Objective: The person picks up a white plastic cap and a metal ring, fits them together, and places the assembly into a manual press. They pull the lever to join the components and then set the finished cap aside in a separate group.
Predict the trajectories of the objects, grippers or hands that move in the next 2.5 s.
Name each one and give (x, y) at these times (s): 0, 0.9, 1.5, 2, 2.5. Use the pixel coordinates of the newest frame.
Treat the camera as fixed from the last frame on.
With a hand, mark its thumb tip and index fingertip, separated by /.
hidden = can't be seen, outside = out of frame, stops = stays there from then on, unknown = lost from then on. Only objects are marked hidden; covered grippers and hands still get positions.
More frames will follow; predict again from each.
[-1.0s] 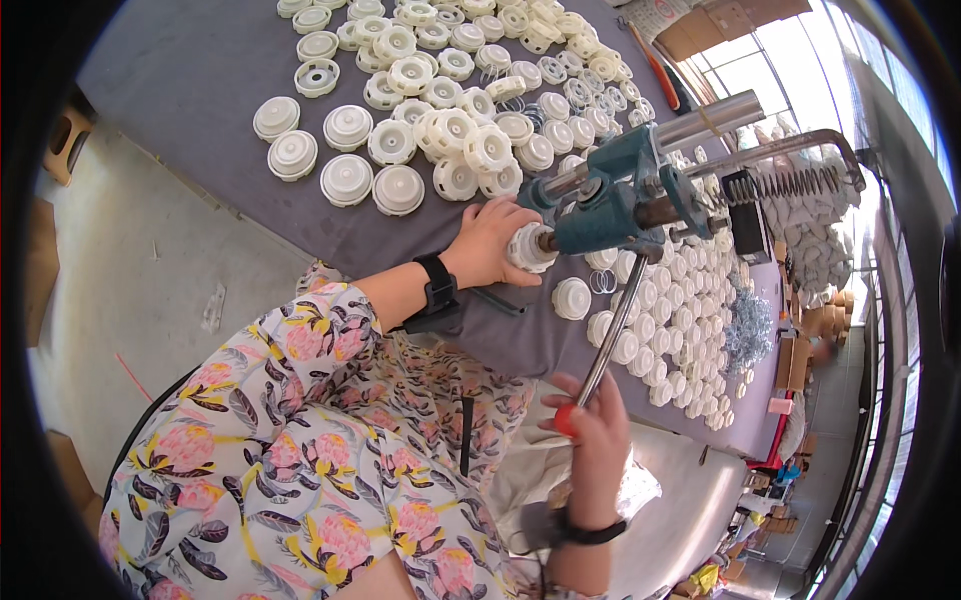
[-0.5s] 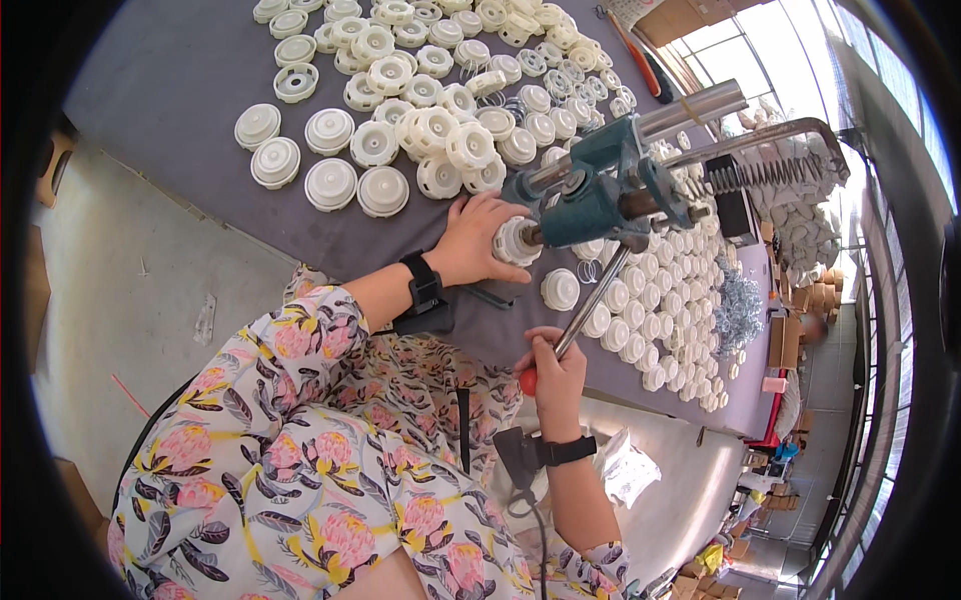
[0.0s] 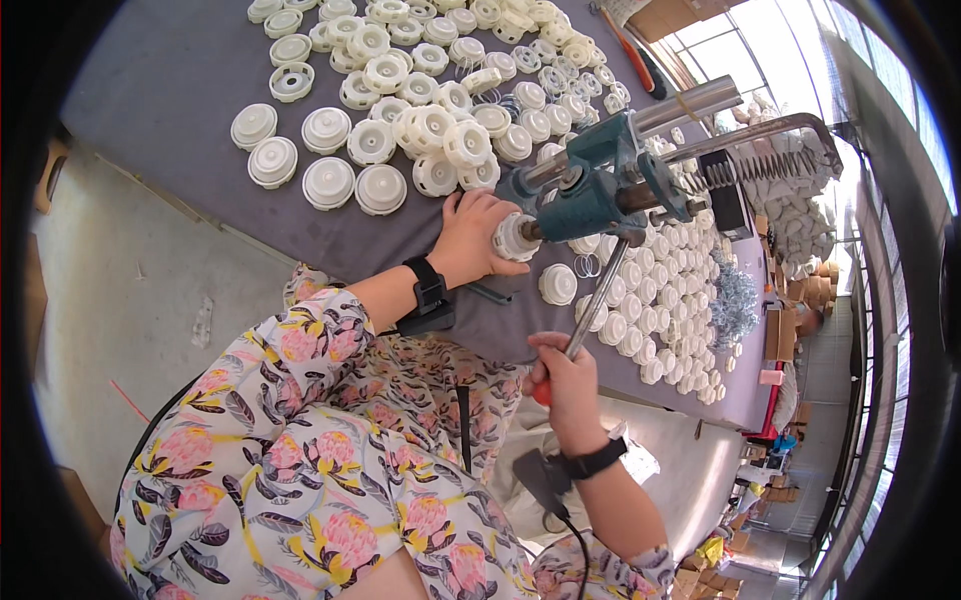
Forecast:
white plastic cap assembly: (514, 237) (515, 243) (517, 249) (519, 237) (431, 69)
metal press lever with red knob: (587, 318) (594, 328) (579, 307) (715, 210) (705, 171)
left hand: (518, 271)/(517, 214) (518, 281)/(524, 223) (524, 283)/(525, 223) (519, 272)/(522, 212) (457, 93)/(423, 48)
right hand: (543, 347)/(532, 342) (548, 358)/(535, 353) (535, 322)/(540, 307) (814, 211)/(809, 174) (643, 313)/(670, 290)

